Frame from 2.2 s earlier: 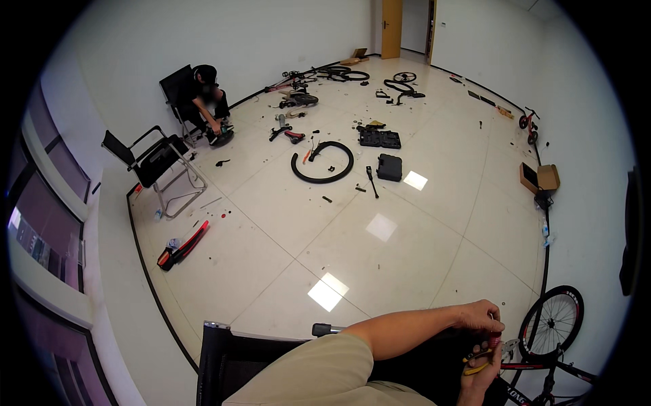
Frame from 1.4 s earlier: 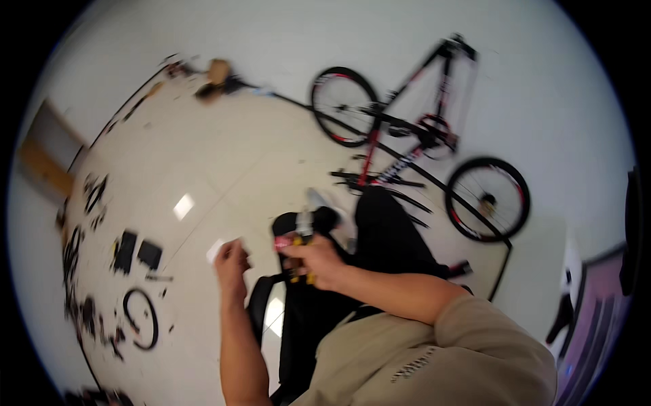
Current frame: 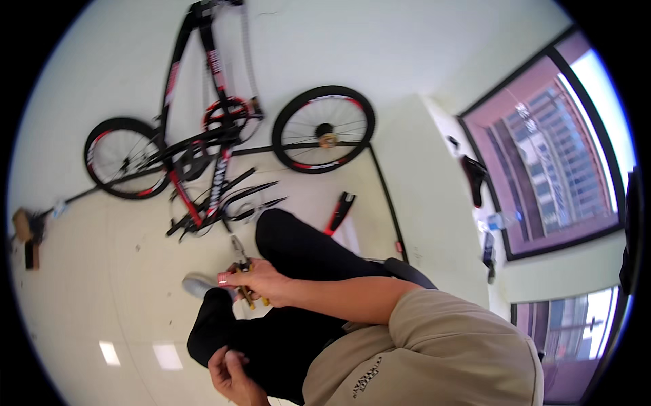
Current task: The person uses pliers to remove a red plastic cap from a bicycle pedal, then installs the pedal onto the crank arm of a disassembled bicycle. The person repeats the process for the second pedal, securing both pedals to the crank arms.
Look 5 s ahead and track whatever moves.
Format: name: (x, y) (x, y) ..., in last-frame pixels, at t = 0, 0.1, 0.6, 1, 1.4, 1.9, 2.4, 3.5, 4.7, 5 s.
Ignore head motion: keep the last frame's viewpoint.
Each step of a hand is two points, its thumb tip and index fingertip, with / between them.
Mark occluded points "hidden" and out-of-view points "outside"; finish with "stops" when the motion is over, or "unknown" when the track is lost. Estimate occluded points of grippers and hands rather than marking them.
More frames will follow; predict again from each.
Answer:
yellow-handled pliers: (244, 266) (257, 253) (343, 194) (381, 259) (370, 276) (368, 205) (366, 223) (339, 156) (341, 196) (278, 250)
small red cap: (225, 278) (239, 266) (324, 191) (339, 198) (350, 202) (360, 207) (359, 217) (330, 148) (353, 144) (353, 144)
left hand: (231, 353)/(228, 348) (231, 354)/(230, 350) (195, 365)/(194, 360) (221, 329)/(224, 320) (228, 301)/(235, 296) (229, 302)/(233, 296) (245, 299)/(249, 293) (192, 283)/(184, 280) (203, 311)/(196, 306) (236, 285)/(239, 265)
right hand: (226, 279)/(232, 276) (238, 271)/(241, 261) (327, 191)/(324, 198) (372, 266)/(378, 267) (365, 285)/(371, 285) (359, 213)/(364, 213) (356, 222)/(362, 226) (332, 154)/(337, 159) (339, 203)/(335, 203) (281, 260)/(269, 260)

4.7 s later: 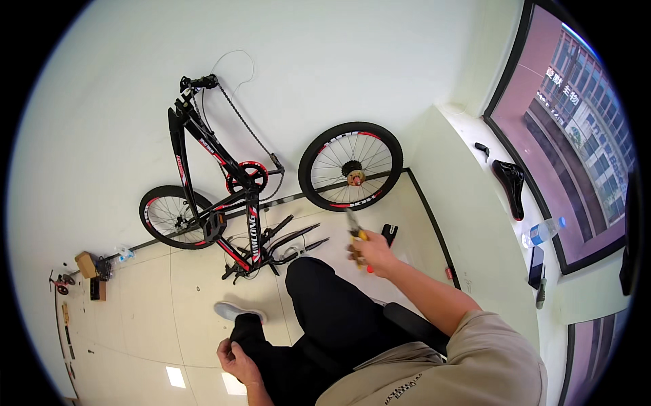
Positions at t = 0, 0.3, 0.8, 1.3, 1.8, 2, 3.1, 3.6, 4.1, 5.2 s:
yellow-handled pliers: (358, 235) (269, 298) (268, 340) (273, 344) (266, 347) (268, 345) (270, 322) (265, 331) (268, 344) (266, 314)
left hand: (234, 341)/(229, 337) (242, 324)/(252, 307) (267, 345)/(262, 329) (245, 342)/(256, 323) (251, 339)/(241, 340) (255, 340)/(246, 340) (279, 346)/(279, 339) (260, 353)/(260, 345) (261, 343)/(263, 331) (274, 348)/(275, 345)
right hand: (355, 243)/(353, 244) (271, 306)/(264, 306) (279, 352)/(271, 351) (279, 358)/(279, 359) (279, 367)/(270, 352) (275, 361)/(279, 360) (267, 329)/(274, 337) (269, 339)/(272, 337) (275, 351)/(265, 336) (267, 324)/(276, 328)

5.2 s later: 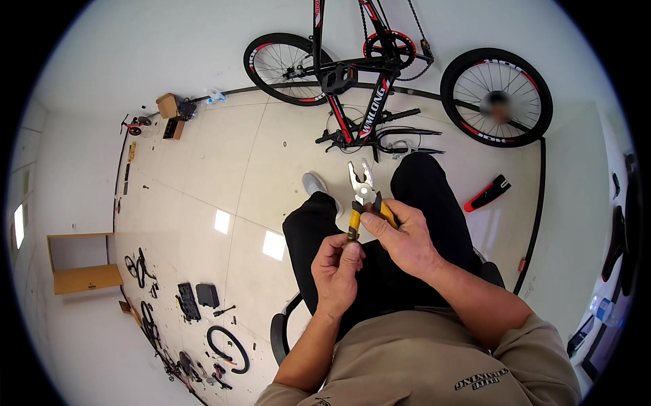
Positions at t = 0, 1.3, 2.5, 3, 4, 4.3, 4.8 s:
yellow-handled pliers: (366, 201) (365, 203) (373, 210) (376, 199) (381, 186) (390, 183) (427, 163)
left hand: (354, 245)/(356, 241) (339, 242)/(362, 240) (368, 240)/(375, 243) (371, 234)/(376, 236) (357, 220)/(359, 216) (339, 200)/(342, 199) (336, 121)/(351, 123)
right hand: (365, 214)/(369, 222) (390, 193)/(366, 208) (368, 221)/(362, 221) (370, 206)/(366, 212) (379, 191)/(367, 188) (386, 187)/(374, 184) (421, 168)/(413, 159)

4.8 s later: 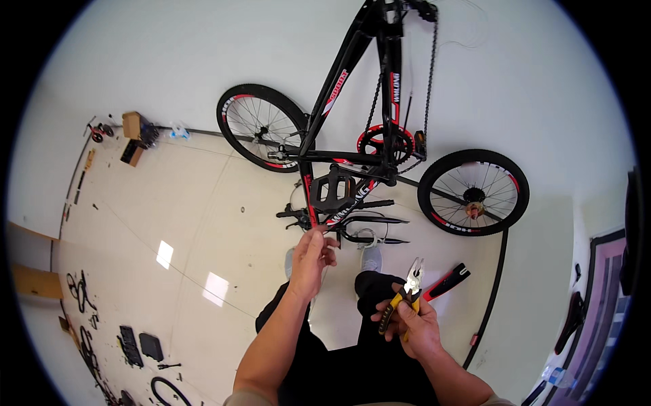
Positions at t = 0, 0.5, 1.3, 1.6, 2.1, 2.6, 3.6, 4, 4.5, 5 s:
yellow-handled pliers: (408, 294) (394, 215) (390, 189) (383, 186) (375, 177) (374, 176) (377, 183) (382, 173) (372, 157) (398, 163)
black bicycle pedal: (333, 192) (331, 194) (336, 196) (337, 197) (340, 196) (338, 197) (336, 196) (340, 197) (344, 194) (368, 188)
left hand: (316, 231)/(329, 231) (344, 216)/(344, 210) (352, 220)/(357, 216) (348, 218)/(362, 217) (351, 217)/(361, 215) (349, 214)/(358, 212) (341, 212)/(355, 208) (348, 209)/(359, 211) (354, 206)/(362, 205) (361, 212)/(367, 202)
right hand: (402, 301)/(393, 286) (394, 228)/(390, 219) (409, 202)/(394, 194) (401, 198)/(389, 195) (392, 183)/(391, 186) (389, 180)/(390, 187) (388, 188)/(384, 194) (395, 178)/(396, 180) (384, 153)/(394, 160) (413, 171)/(407, 175)

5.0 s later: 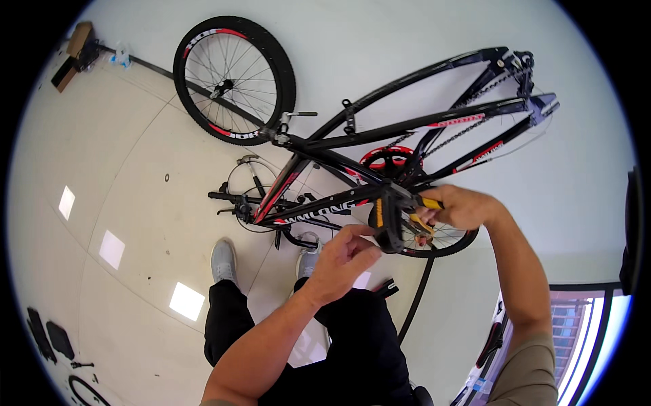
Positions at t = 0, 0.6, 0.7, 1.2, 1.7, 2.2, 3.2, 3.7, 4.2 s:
yellow-handled pliers: (419, 202) (417, 204) (427, 208) (315, 295) (237, 256) (225, 259) (222, 254) (221, 251) (228, 252)
black bicycle pedal: (387, 222) (362, 222) (361, 222) (356, 222) (340, 222) (337, 225) (337, 225) (341, 225) (337, 220)
left hand: (372, 247)/(371, 232) (350, 234)/(356, 226) (346, 235)/(354, 226) (308, 231)/(310, 207) (337, 188)/(321, 189) (337, 185)/(328, 192) (335, 184)/(335, 198) (348, 186)/(330, 191) (336, 174)/(321, 186)
right hand: (433, 217)/(425, 217) (439, 217)/(427, 218) (447, 232)/(429, 226) (319, 317)/(301, 299) (246, 269)/(242, 262) (234, 278)/(226, 273) (232, 278)/(227, 268) (232, 276)/(227, 266) (238, 275)/(233, 266)

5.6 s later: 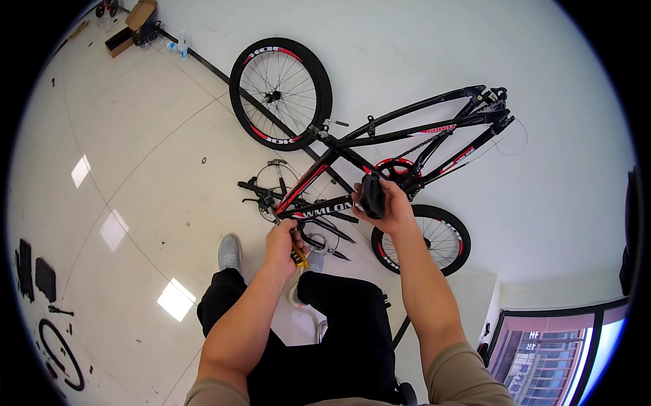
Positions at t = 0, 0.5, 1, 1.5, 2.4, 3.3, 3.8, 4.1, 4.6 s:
yellow-handled pliers: (296, 250) (299, 252) (300, 252) (302, 254) (316, 232) (411, 224) (407, 205) (411, 196) hidden
left hand: (296, 221)/(296, 228) (297, 223)/(297, 229) (299, 224)/(298, 230) (301, 224)/(300, 231) (328, 227)/(327, 229) (352, 247)/(347, 229) (355, 243)/(351, 227) (361, 244)/(355, 225) (357, 237)/(351, 217)
right hand: (382, 180)/(366, 181) (382, 177)/(372, 180) (377, 176)/(370, 181) (374, 175)/(372, 179) (315, 254)/(320, 232) (417, 249)/(408, 237) (417, 221)/(404, 214) (412, 209)/(407, 205) unknown

